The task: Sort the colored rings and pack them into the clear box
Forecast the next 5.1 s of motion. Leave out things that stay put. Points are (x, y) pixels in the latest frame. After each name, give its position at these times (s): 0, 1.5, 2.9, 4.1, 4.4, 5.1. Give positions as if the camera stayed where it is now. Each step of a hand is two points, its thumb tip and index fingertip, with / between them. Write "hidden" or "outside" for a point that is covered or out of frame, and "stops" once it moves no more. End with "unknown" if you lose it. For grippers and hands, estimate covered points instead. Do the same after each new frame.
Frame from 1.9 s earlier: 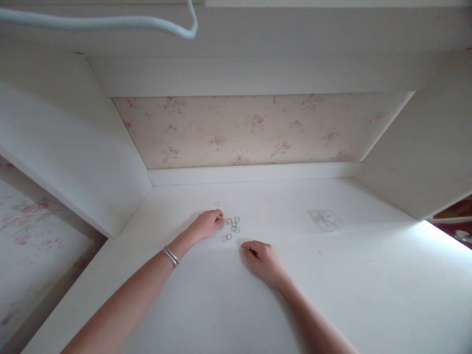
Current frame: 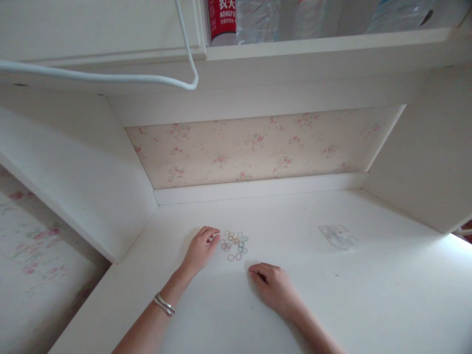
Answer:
pink ring: (231, 258) (231, 258) (231, 263) (220, 290) stops
left hand: (221, 237)/(224, 234) (215, 285)/(221, 287) (215, 284)/(221, 285) (220, 267)/(225, 267) (232, 255)/(235, 252) (231, 250)/(234, 251)
right hand: (255, 272)/(248, 274) (253, 275)/(248, 277) (234, 265)/(231, 272) (248, 269)/(244, 273) (248, 271)/(243, 275) (247, 274)/(242, 279)

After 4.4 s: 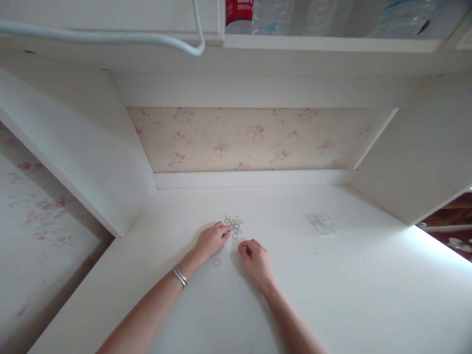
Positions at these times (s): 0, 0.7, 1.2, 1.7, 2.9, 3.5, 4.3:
pink ring: (229, 229) (228, 229) (224, 228) (218, 244) (215, 263) (215, 263) hidden
pink ring: (219, 223) (219, 223) (219, 223) (219, 223) (219, 223) (218, 225) (215, 263)
left hand: (229, 233)/(232, 232) (228, 230)/(231, 231) (225, 227)/(227, 231) (219, 240)/(220, 247) (208, 246)/(211, 248) (202, 241)/(207, 241) (203, 242)/(208, 242)
right hand: (243, 246)/(238, 250) (241, 249)/(237, 253) (241, 249)/(237, 253) (240, 249)/(236, 253) (231, 242)/(228, 244) (218, 226)/(217, 230) (221, 264)/(217, 266)

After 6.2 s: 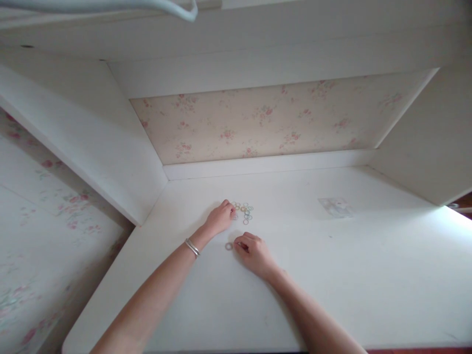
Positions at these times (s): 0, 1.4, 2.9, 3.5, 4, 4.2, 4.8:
pink ring: (235, 214) (227, 247) hidden hidden hidden hidden hidden
left hand: (233, 211)/(235, 214) (221, 238)/(224, 240) (218, 238)/(222, 238) (231, 214)/(233, 215) (239, 203)/(239, 204) (239, 206)/(239, 206) (234, 210)/(234, 214)
right hand: (237, 244)/(234, 247) (246, 228)/(243, 229) (230, 249)/(225, 254) (253, 226)/(251, 228) stops

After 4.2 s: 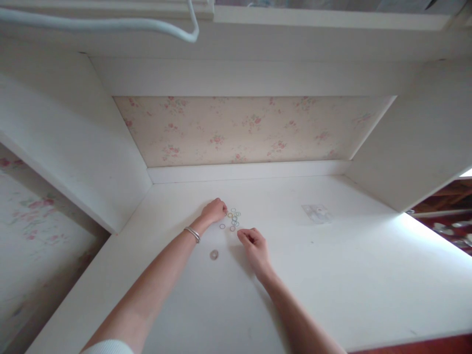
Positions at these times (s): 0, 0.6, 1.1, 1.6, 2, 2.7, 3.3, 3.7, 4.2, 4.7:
pink ring: (226, 210) (221, 214) (214, 253) (213, 255) (213, 255) (213, 255) hidden hidden hidden hidden
blue ring: hidden hidden hidden hidden (241, 231) (242, 231) (225, 253) stops
left hand: (226, 212)/(226, 212) (221, 216)/(221, 220) (214, 252)/(213, 255) (210, 251)/(211, 254) (204, 245)/(206, 248) (203, 244)/(205, 246) (204, 244)/(206, 247) (209, 244)/(211, 246) (233, 221)/(233, 222) (232, 223)/(233, 225)
right hand: (241, 233)/(236, 234) (240, 233)/(236, 235) (237, 236)/(234, 238) (237, 237)/(233, 240) (241, 238)/(237, 235) (243, 234)/(240, 238) (226, 256)/(221, 259) (241, 239)/(236, 241) (243, 237)/(238, 240) (245, 236)/(239, 238)

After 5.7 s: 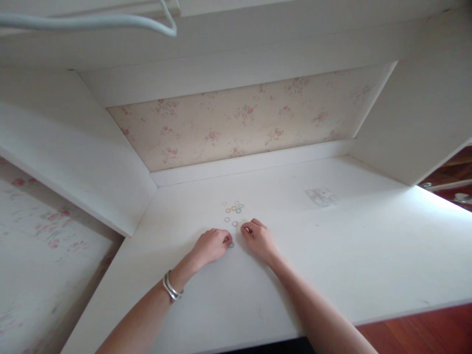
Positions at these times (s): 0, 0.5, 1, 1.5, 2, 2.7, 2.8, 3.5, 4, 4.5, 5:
blue ring: hidden (238, 211) (238, 214) (241, 217) (230, 244) (231, 245) (231, 245) (231, 245) hidden hidden hidden
blue ring: hidden hidden hidden hidden (241, 218) (241, 218) (241, 218) (241, 216) (232, 243) stops
left hand: (231, 242)/(232, 244) (218, 234)/(221, 236) (217, 234)/(219, 235) (215, 235)/(218, 236) (214, 235)/(217, 236) (218, 229)/(220, 230) (222, 225)/(224, 226) (240, 217)/(241, 220) (231, 240)/(232, 243) stops
right hand: (245, 228)/(241, 231) (246, 224)/(242, 225) (242, 218)/(239, 216) (244, 218)/(241, 220) (230, 242)/(230, 248) (246, 219)/(243, 220) (250, 215)/(246, 217) (253, 215)/(249, 215) (250, 216)/(247, 218) stops

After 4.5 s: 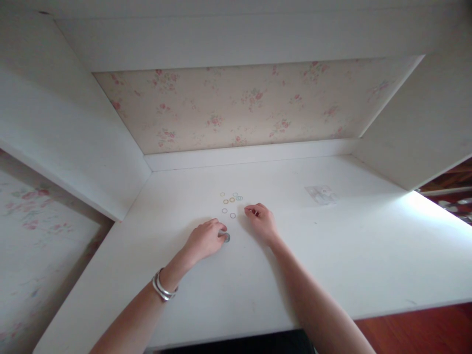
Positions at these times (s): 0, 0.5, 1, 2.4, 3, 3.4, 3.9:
blue ring: (232, 215) (232, 215) (233, 216) (227, 237) (226, 238) (226, 238) hidden
blue ring: (224, 210) (224, 210) (224, 210) (224, 210) (224, 211) (224, 215) (227, 236)
left hand: (226, 236)/(227, 233) (226, 234)/(227, 237) (202, 223)/(204, 225) (203, 226)/(206, 227) (224, 215)/(225, 212) (224, 216)/(225, 219) (227, 237)/(230, 241)
right hand: (248, 210)/(244, 211) (248, 211)/(244, 211) (238, 221)/(233, 216) (227, 240)/(225, 243) (244, 217)/(242, 220) stops

